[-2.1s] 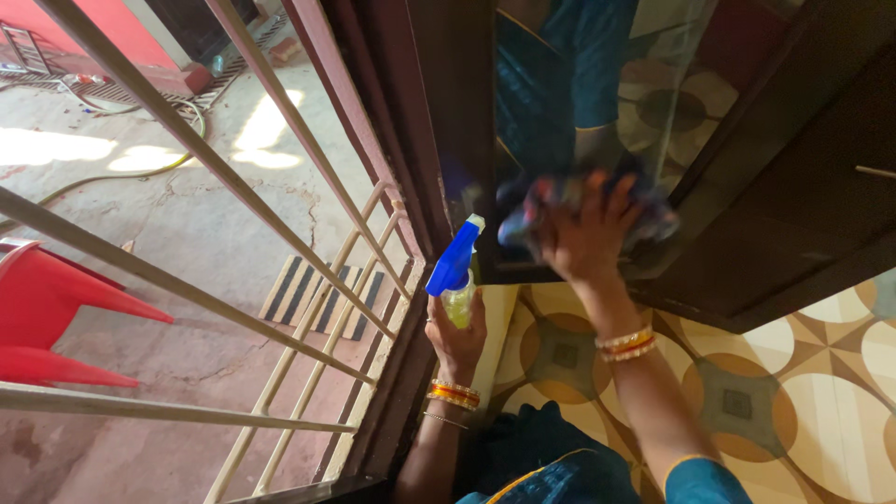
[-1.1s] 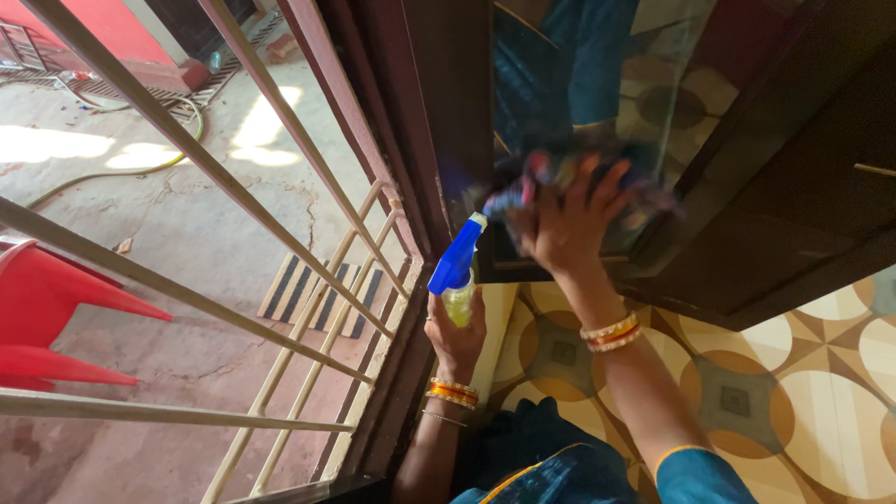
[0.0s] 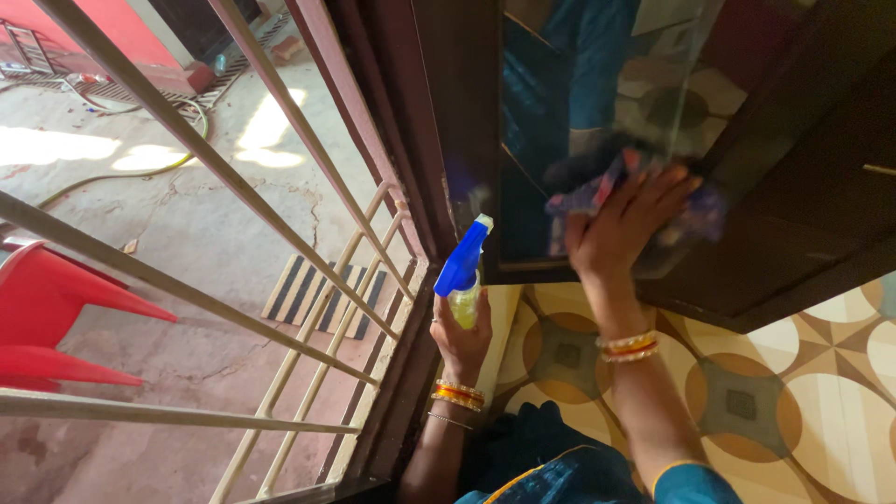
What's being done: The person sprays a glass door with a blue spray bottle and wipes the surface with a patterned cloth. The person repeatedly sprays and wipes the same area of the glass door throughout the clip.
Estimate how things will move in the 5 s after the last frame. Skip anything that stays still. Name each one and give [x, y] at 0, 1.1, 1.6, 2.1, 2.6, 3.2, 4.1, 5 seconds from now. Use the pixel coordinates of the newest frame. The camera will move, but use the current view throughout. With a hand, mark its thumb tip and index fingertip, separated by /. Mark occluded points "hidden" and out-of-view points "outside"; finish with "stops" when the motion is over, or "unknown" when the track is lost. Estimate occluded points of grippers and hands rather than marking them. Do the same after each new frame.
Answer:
spray bottle with blue trigger head: [462, 277] [462, 280] [460, 280] [462, 279] [450, 283] [436, 283] [439, 280] [447, 277]
blue patterned cloth: [637, 203] [594, 259] [575, 201] [605, 195] [546, 257] [514, 241] [514, 269] [585, 278]
left hand: [483, 295]/[445, 281] [482, 296]/[442, 282] [481, 296]/[442, 282] [483, 295]/[446, 282] [476, 294]/[440, 285] [465, 299]/[418, 292] [466, 298]/[424, 291] [475, 296]/[430, 287]
right hand: [579, 205]/[639, 164] [538, 262]/[589, 231] [508, 216]/[513, 180] [543, 206]/[560, 161] [511, 277]/[502, 251] [472, 266]/[453, 242] [489, 285]/[464, 279] [529, 293]/[524, 267]

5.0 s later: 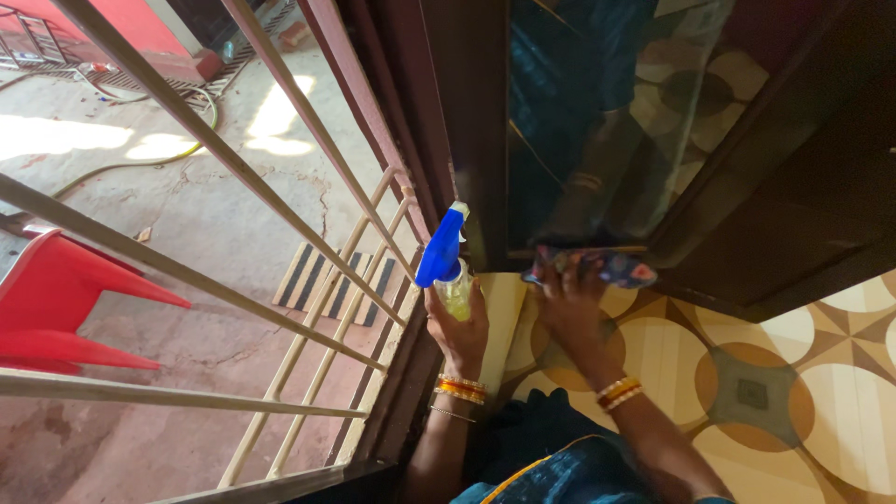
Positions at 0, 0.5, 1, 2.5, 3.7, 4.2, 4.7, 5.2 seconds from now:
blue patterned cloth: [588, 267] [607, 267] [548, 272] [625, 261] [555, 226] [597, 192] [567, 236] [533, 237]
right hand: [532, 282]/[527, 256] [561, 275]/[580, 245] [518, 295]/[524, 264] [603, 270]/[603, 255] [564, 214]/[558, 202] [572, 191]/[579, 161] [537, 259]/[533, 225] [503, 263]/[502, 229]

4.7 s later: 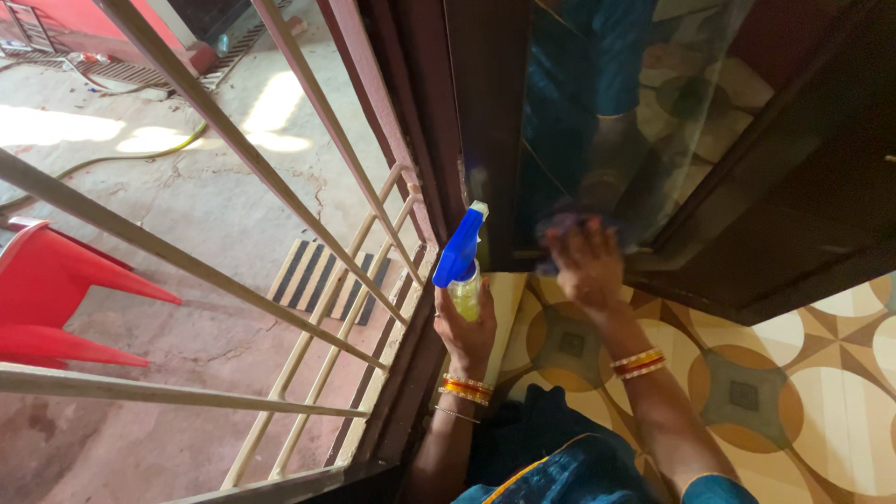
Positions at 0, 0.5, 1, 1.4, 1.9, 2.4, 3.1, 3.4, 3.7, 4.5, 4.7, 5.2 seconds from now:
blue patterned cloth: [578, 238] [544, 238] [586, 175] [592, 239] [554, 240] [598, 192] [644, 178] [614, 246] [666, 172] [669, 164] [625, 239] [695, 209]
right hand: [546, 260]/[544, 226] [512, 263]/[513, 229] [533, 214]/[558, 169] [555, 253]/[583, 215] [513, 261]/[531, 226] [551, 206]/[610, 164] [597, 197]/[661, 162] [577, 246]/[635, 222] [624, 189]/[703, 154] [636, 182]/[716, 141] [603, 241]/[649, 216] [665, 214]/[729, 196]

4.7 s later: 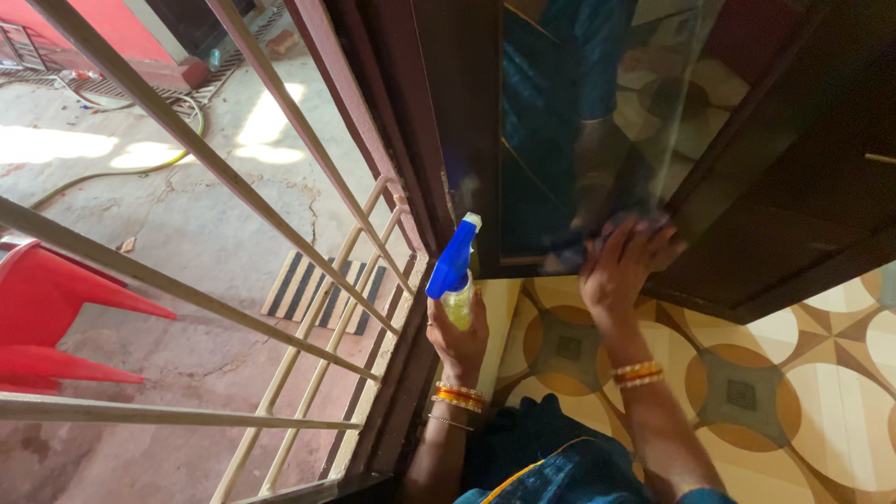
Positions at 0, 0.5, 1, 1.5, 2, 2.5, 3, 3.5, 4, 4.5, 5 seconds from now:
blue patterned cloth: [610, 238] [677, 205] [697, 178] [642, 238] [655, 229] [611, 260] [584, 280] [524, 268] [544, 267] [611, 268] [553, 275]
right hand: [589, 241]/[633, 214] [649, 212]/[710, 192] [666, 189]/[716, 157] [615, 236]/[680, 219] [625, 222]/[694, 207] [581, 264]/[633, 249] [561, 291]/[581, 271] [523, 290]/[517, 278] [537, 287]/[541, 268] [601, 284]/[604, 266] [543, 288]/[547, 278]

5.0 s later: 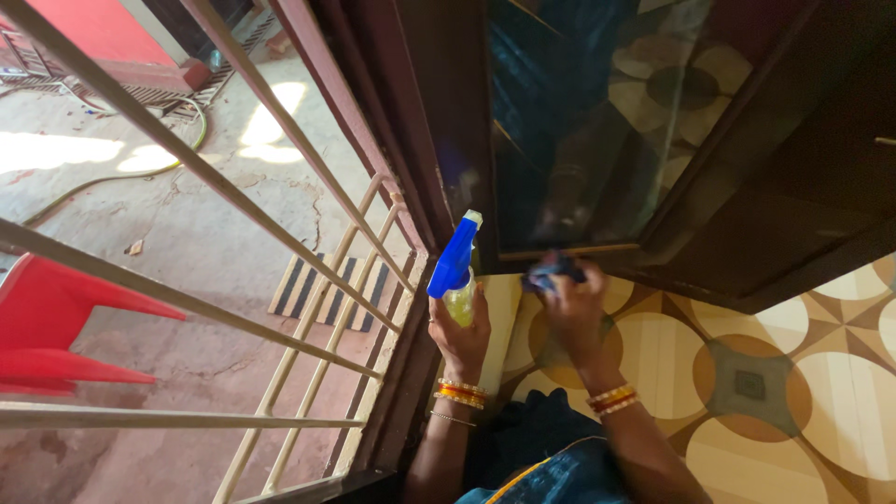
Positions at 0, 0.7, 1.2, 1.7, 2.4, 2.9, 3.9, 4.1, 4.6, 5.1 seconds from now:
blue patterned cloth: [554, 272] [493, 276] [480, 274] [485, 231] [487, 225] [489, 163] [487, 241] [481, 202] [485, 252] [488, 226]
left hand: [479, 289]/[438, 279] [480, 290]/[435, 282] [468, 294]/[423, 282] stops
right hand: [545, 285]/[548, 275] [494, 290]/[480, 280] [479, 294]/[473, 288] [480, 251]/[463, 237] [489, 245]/[471, 229] [498, 190]/[483, 168] [489, 260]/[467, 244] [487, 226]/[469, 208] [484, 276]/[468, 258] [483, 252]/[474, 228]

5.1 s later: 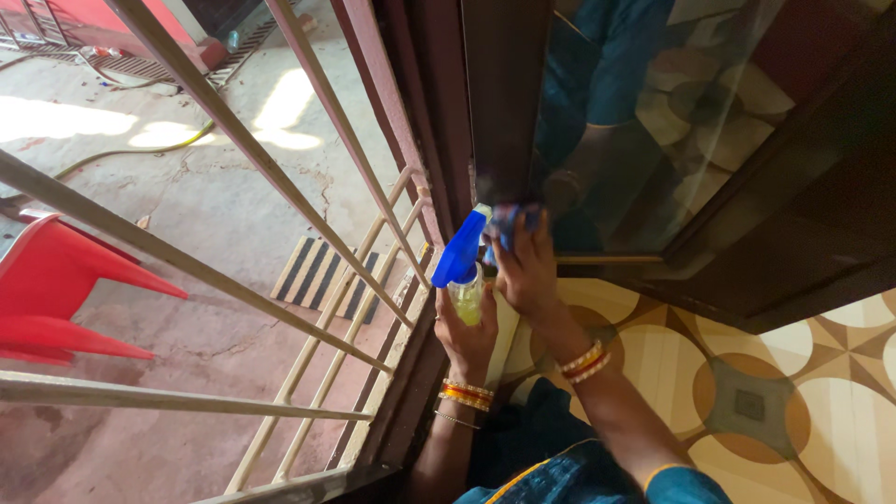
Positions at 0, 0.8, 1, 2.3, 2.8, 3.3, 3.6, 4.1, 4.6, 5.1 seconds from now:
blue patterned cloth: [511, 227] [554, 233] [622, 220] [599, 249] [599, 214] [708, 155] [642, 250] [695, 188] [768, 159] [690, 242]
right hand: [503, 253]/[497, 229] [519, 257]/[532, 234] [580, 228]/[602, 210] [560, 257]/[574, 234] [557, 226]/[578, 196] [672, 179]/[752, 139] [620, 246]/[661, 219] [677, 203]/[731, 147] [742, 175]/[849, 163] [689, 228]/[769, 231]

